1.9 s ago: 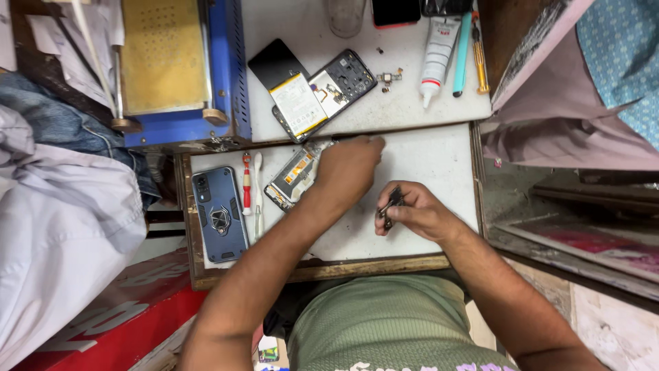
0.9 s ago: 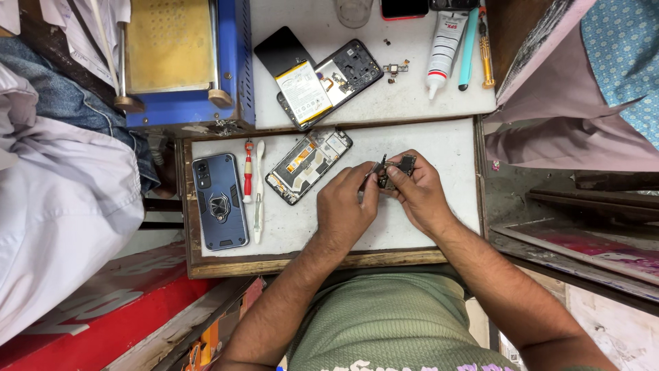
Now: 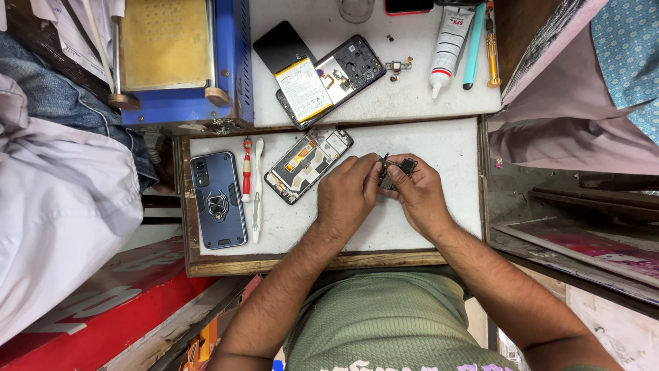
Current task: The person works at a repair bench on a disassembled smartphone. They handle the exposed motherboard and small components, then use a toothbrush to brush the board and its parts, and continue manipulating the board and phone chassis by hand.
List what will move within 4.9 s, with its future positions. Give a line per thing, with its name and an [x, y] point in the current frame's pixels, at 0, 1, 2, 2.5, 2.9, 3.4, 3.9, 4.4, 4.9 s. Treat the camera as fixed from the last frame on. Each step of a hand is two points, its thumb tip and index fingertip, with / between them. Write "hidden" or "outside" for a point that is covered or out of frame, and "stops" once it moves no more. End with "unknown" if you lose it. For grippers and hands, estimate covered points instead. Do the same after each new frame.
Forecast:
left hand: [378, 166]/[375, 158] [379, 170]/[371, 171] [371, 179]/[381, 166] [376, 177]/[384, 168] [371, 176]/[373, 162] [371, 179]/[374, 164] [375, 173]/[376, 161] [376, 174]/[378, 161] [373, 183]/[388, 171]

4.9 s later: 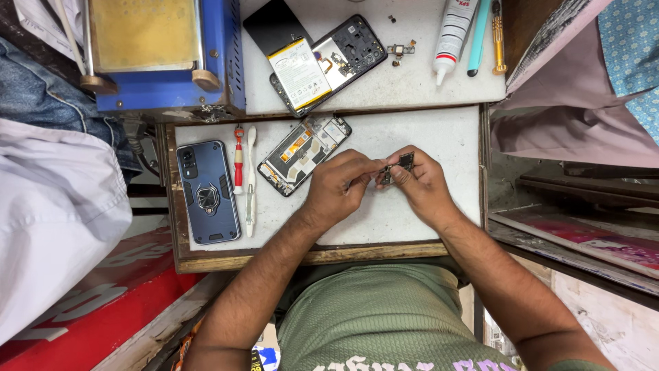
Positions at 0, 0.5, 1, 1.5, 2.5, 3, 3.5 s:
small black phone motherboard: [395, 168] [397, 166] [397, 162] [397, 162] [404, 163] [405, 152] [408, 147]
small flat metal blade: [371, 162] [374, 163] [377, 165] [378, 166] [379, 168] [393, 138] [391, 146]
left hand: [369, 173]/[384, 161] [371, 173]/[387, 162] [374, 167]/[374, 156] [373, 172]/[378, 163] [375, 173]/[377, 160] [388, 156]/[393, 138] [389, 165]/[393, 154]
right hand: [393, 167]/[387, 165] [395, 165]/[387, 162] [402, 155]/[393, 155] [397, 157]/[391, 154] [401, 162]/[396, 153] [408, 146]/[391, 131] [418, 139]/[401, 128]

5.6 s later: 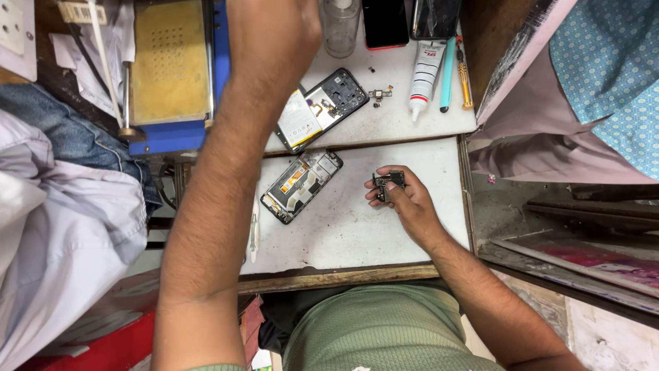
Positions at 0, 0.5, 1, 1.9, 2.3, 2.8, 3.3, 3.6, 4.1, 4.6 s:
small black phone motherboard: [387, 185] [388, 184] [394, 181] [396, 186] [393, 183] [405, 190] [401, 191] [393, 192] stops
white toothbrush: [254, 220] [254, 220] [254, 220] [254, 220] [254, 220] [254, 220] [258, 201] [272, 137] hidden hidden
small flat metal blade: hidden hidden outside [234, 158] [259, 170] hidden hidden hidden hidden hidden
right hand: [389, 185]/[379, 174] [388, 183]/[379, 173] [397, 180]/[392, 156] [411, 167]/[390, 162] [409, 155]/[389, 165] [422, 156]/[402, 169] [419, 156]/[396, 166] [410, 159]/[386, 169] stops

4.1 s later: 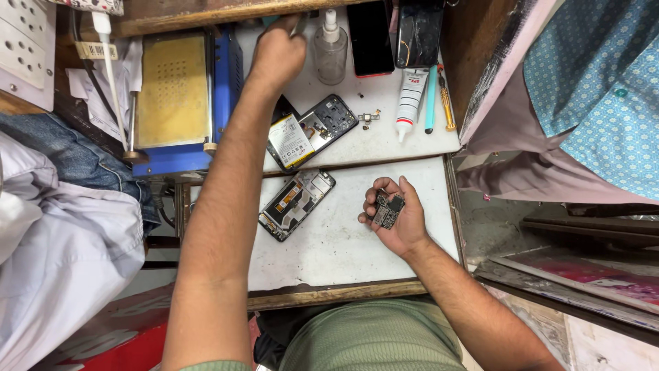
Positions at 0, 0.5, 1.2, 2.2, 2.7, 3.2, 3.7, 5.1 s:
small black phone motherboard: [388, 210] [389, 211] [389, 206] [393, 214] [395, 211] [396, 209] [390, 208] [375, 194]
white toothbrush: hidden hidden [286, 81] [355, 229] [353, 227] [357, 229] [351, 221] [262, 222]
right hand: [402, 176]/[380, 188] [403, 176]/[381, 189] [401, 167]/[382, 181] [408, 181]/[385, 188] [404, 180]/[382, 186] [404, 180]/[384, 185] [401, 180]/[385, 185] [389, 191]/[386, 168]

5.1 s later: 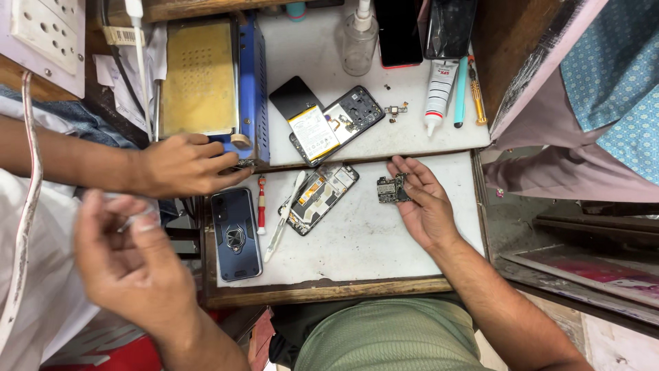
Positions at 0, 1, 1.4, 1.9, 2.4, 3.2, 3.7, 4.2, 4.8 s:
small black phone motherboard: [392, 189] [388, 190] [377, 199] [376, 201] [371, 200] stops
white toothbrush: [285, 215] [285, 215] [285, 215] [275, 208] [355, 227] [366, 230] [365, 230] [365, 234] [364, 222]
left hand: [143, 217]/[101, 198] [38, 167]/outside [266, 195]/[260, 177] [278, 231]/[271, 206] [348, 252]/[359, 216] [359, 259]/[363, 225] [362, 258]/[366, 222] [356, 262]/[363, 226] [355, 256]/[361, 220]
right hand: [407, 186]/[405, 163] [383, 207]/[383, 186] [377, 213]/[377, 188] [387, 222]/[390, 186] stops

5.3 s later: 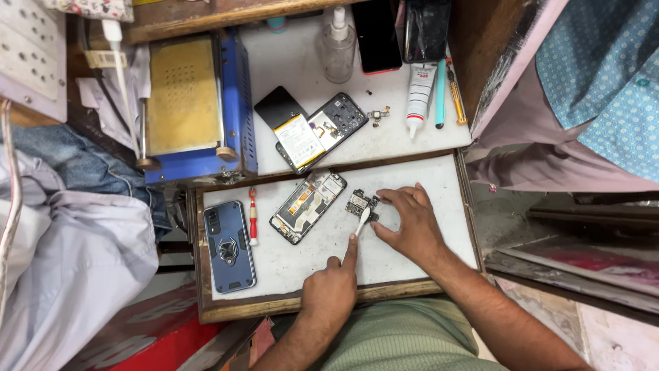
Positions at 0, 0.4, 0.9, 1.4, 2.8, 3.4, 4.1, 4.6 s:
white toothbrush: [353, 238] [350, 241] [361, 231] [316, 230] [357, 232] [362, 248] [356, 235] [358, 242]
left hand: [348, 266]/[352, 228] [346, 271]/[351, 231] [350, 266]/[356, 228] [317, 267]/[313, 233] [362, 264]/[358, 226] [363, 272]/[361, 234] [357, 271]/[356, 233] [362, 268]/[356, 231]
right hand: [376, 226]/[380, 193] [376, 227]/[381, 195] [375, 231]/[380, 200] [384, 226]/[348, 195] [373, 228]/[383, 191] [378, 226]/[386, 196] stops

